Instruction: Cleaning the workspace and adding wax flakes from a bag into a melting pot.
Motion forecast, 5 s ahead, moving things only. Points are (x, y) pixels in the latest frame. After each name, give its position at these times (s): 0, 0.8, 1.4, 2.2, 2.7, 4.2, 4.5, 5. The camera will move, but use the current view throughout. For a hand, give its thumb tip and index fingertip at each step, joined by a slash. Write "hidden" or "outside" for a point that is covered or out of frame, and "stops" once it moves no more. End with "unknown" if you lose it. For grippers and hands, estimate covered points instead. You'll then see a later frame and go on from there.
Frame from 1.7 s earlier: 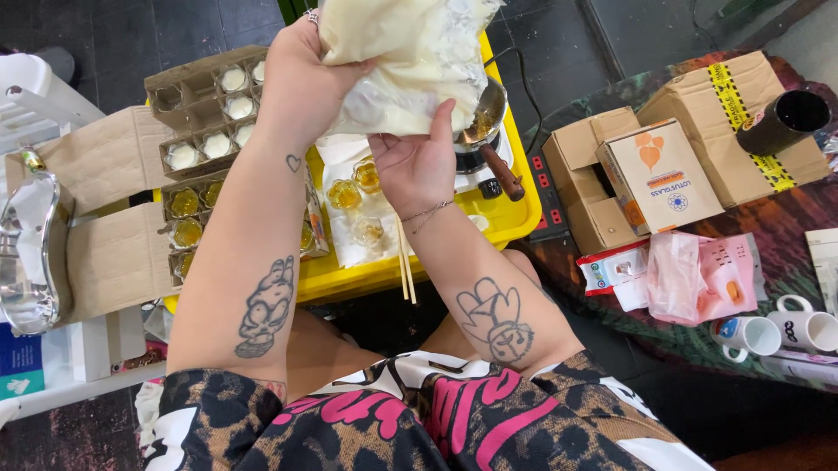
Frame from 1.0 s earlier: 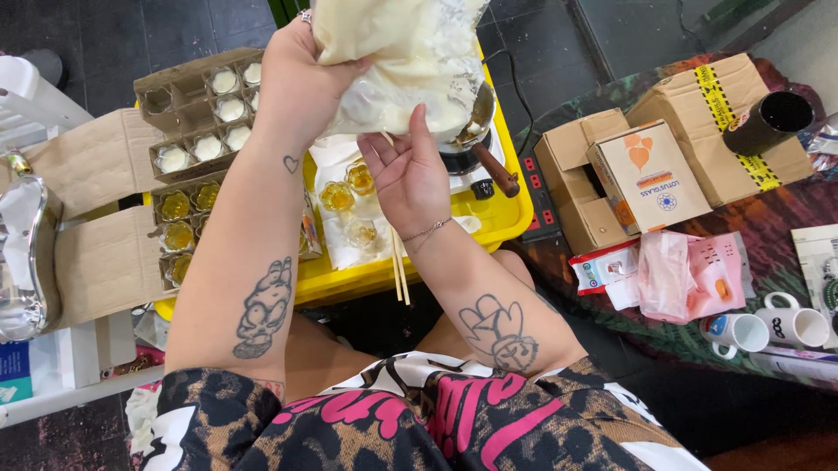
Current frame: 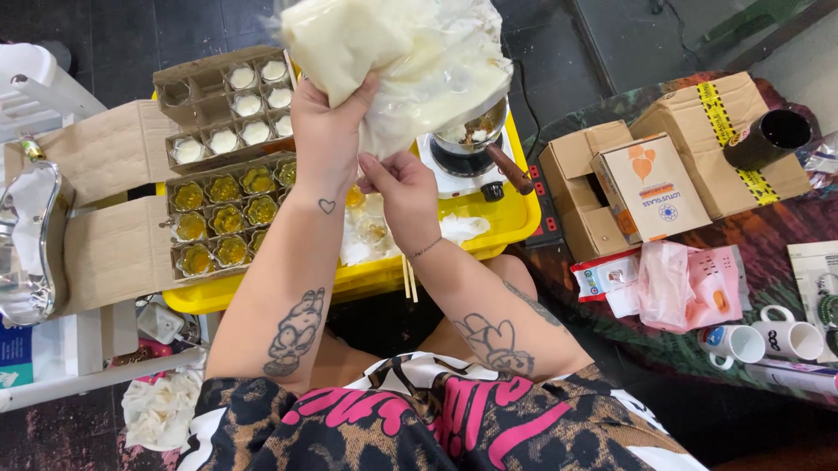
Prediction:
clear plastic bag of wax flakes: (399, 63) (418, 81) (406, 82) (454, 28) (359, 123) (334, 210) (349, 217) (354, 213)
left hand: (372, 79)/(360, 66) (402, 84)/(395, 52) (393, 82)/(383, 61) (371, 86)/(361, 65) (293, 200)/(336, 155) (359, 276)/(354, 248) (364, 274)/(352, 250) (391, 310)/(378, 263)
right hand: (366, 159)/(372, 172) (358, 76)/(365, 11) (332, 36)/(336, 30) (273, 52)/(262, 16) (394, 217)/(399, 197) (381, 298)/(377, 275) (377, 297)/(366, 264) (394, 275)/(380, 254)

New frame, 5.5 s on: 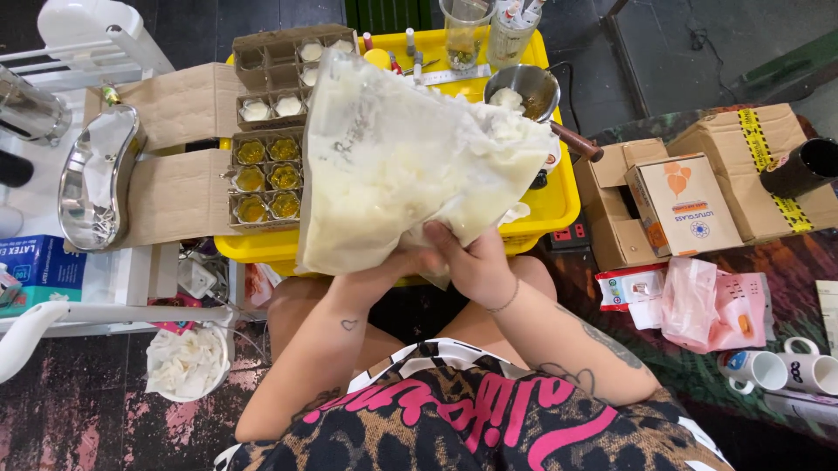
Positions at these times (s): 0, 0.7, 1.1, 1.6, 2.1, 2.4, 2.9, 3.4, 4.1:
clear plastic bag of wax flakes: (414, 164) (428, 105) (435, 88) (451, 71) (446, 56) (446, 63) (445, 71) (426, 73) (409, 110)
left hand: (429, 254)/(424, 215) (431, 191)/(422, 153) (436, 174)/(432, 147) (447, 156)/(442, 120) (431, 134)/(429, 94) (429, 136)/(429, 94) (421, 149)/(414, 91) (407, 144)/(399, 108) (423, 227)/(417, 194)
right hand: (431, 230)/(424, 220) (467, 159)/(450, 154) (482, 133)/(466, 127) (509, 109)/(500, 95) (517, 96)/(508, 92) (525, 97)/(513, 99) (491, 99)/(484, 92) (447, 196)/(442, 188) (449, 230)/(437, 222)

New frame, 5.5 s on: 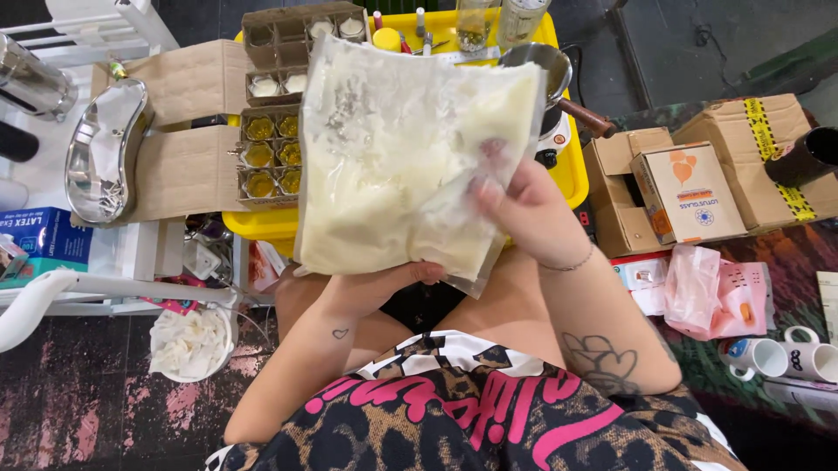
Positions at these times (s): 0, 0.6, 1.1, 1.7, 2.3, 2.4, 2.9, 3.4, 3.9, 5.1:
clear plastic bag of wax flakes: (412, 160) (386, 156) (379, 185) (370, 182) (397, 162) (402, 160) (407, 175) (442, 184) (454, 188) (449, 124)
left hand: (436, 273)/(434, 240) (433, 259)/(429, 213) (408, 269)/(404, 220) (420, 269)/(414, 220) (436, 257)/(432, 200) (438, 249)/(430, 197) (429, 237)/(424, 198) (454, 253)/(459, 204) (463, 247)/(468, 188) (426, 262)/(411, 199)
right hand: (485, 190)/(476, 150) (454, 251)/(457, 162) (443, 244)/(441, 224) (440, 240)/(435, 220) (425, 245)/(417, 230) (432, 240)/(423, 226) (441, 251)/(436, 241) (463, 252)/(454, 239) (483, 232)/(481, 205) (500, 170)/(515, 116)

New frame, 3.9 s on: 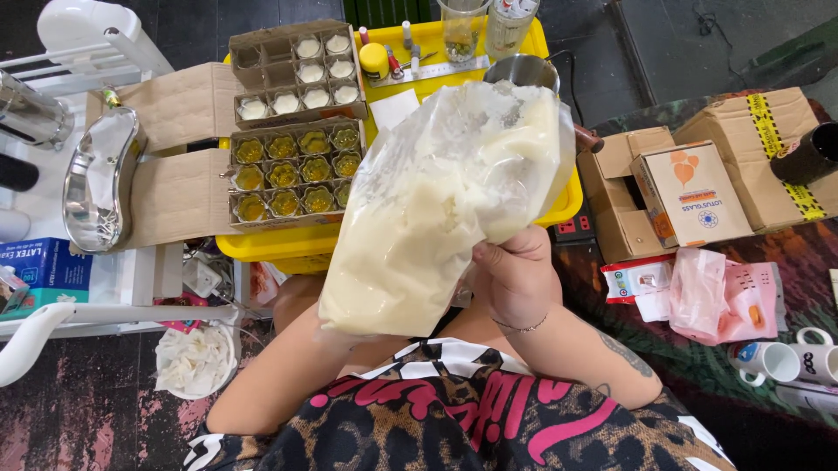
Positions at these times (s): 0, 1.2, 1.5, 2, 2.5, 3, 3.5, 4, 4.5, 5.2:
clear plastic bag of wax flakes: (443, 207) (434, 144) (423, 120) (414, 118) (439, 63) (448, 66) (453, 65) (450, 64) (448, 56) (446, 42)
left hand: (454, 266)/(456, 207) (419, 281)/(401, 218) (346, 203)/(346, 162) (394, 163)/(235, 154) (413, 139)/(395, 96) (425, 161)/(408, 95) (422, 159)/(424, 105) (412, 148)/(406, 98) (421, 125)/(398, 84) (430, 76)/(417, 17)
right hand: (474, 249)/(470, 222) (485, 188)/(499, 133) (459, 200)/(485, 153) (451, 189)/(457, 163) (456, 156)/(463, 117) (489, 125)/(479, 109) (518, 96)/(500, 71) (523, 96)/(498, 66) (519, 93)/(505, 64) (531, 60)/(503, 53)

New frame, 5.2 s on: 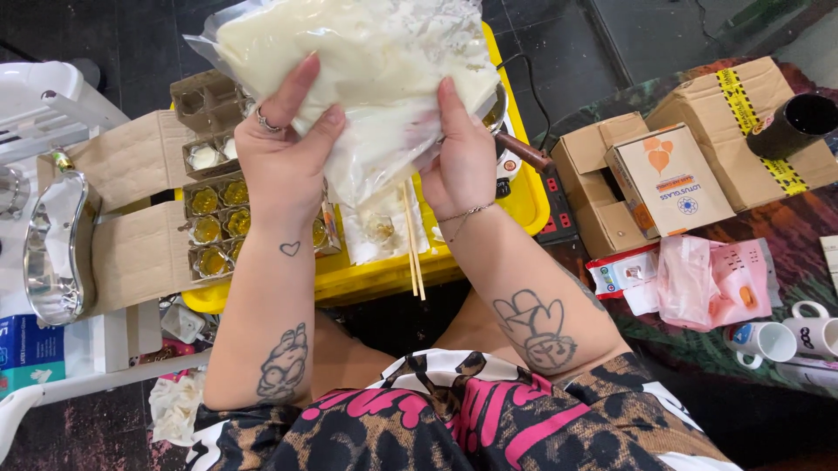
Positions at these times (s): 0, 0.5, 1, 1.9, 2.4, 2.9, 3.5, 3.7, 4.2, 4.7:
clear plastic bag of wax flakes: (356, 79) (355, 69) (354, 61) (361, 54) (354, 49) (353, 52) (355, 54) (354, 52) (345, 43) (364, 88)
left hand: (345, 117)/(314, 62) (341, 105)/(317, 55) (339, 92)/(319, 41) (345, 80)/(327, 27) (336, 79)/(319, 28) (337, 81)/(321, 28) (339, 81)/(325, 28) (339, 77)/(322, 24) (328, 74)/(296, 23) (342, 160)/(299, 126)
right hand: (450, 83)/(423, 77) (453, 76)/(440, 69) (455, 72)/(441, 68) (472, 73)/(459, 77) (471, 73)/(453, 78) (478, 74)/(453, 72) (476, 75)/(455, 76) (467, 72)/(445, 84) (440, 92)/(434, 79) (386, 179)/(382, 169)

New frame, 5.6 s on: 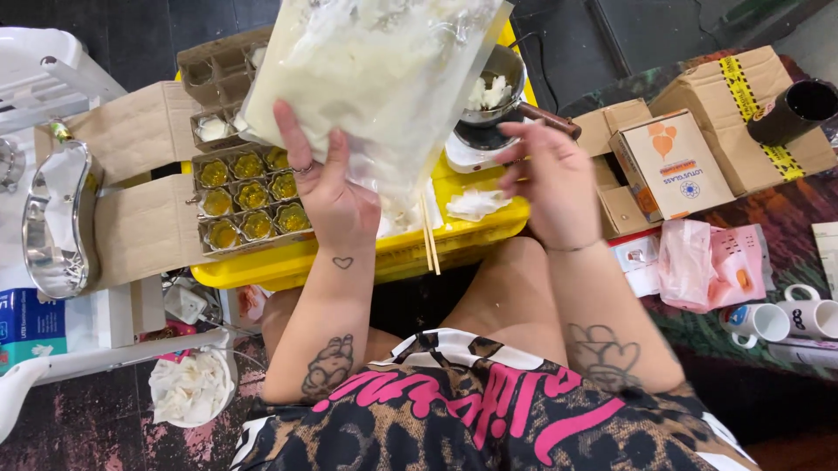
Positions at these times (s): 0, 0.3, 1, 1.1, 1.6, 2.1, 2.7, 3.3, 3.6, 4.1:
clear plastic bag of wax flakes: (373, 79) (410, 103) (481, 145) (465, 151) (367, 163) (347, 164) (356, 170) (363, 171) (360, 165) (369, 169)
left hand: (344, 139)/(287, 104) (373, 161)/(320, 121) (431, 212)/(395, 181) (416, 211)/(378, 180) (341, 218)/(296, 195) (321, 224)/(271, 197) (320, 221)/(276, 192) (327, 218)/(286, 188) (326, 216)/(282, 187) (332, 216)/(292, 184)
right hand: (533, 131)/(504, 134) (537, 160)/(516, 166) (508, 209)/(506, 177) (502, 264)/(491, 239) (510, 329)/(505, 311) (503, 318)/(504, 314) (496, 52)/(511, 47) (493, 66)/(497, 50) (459, 202)/(459, 192) (448, 233)/(447, 218)

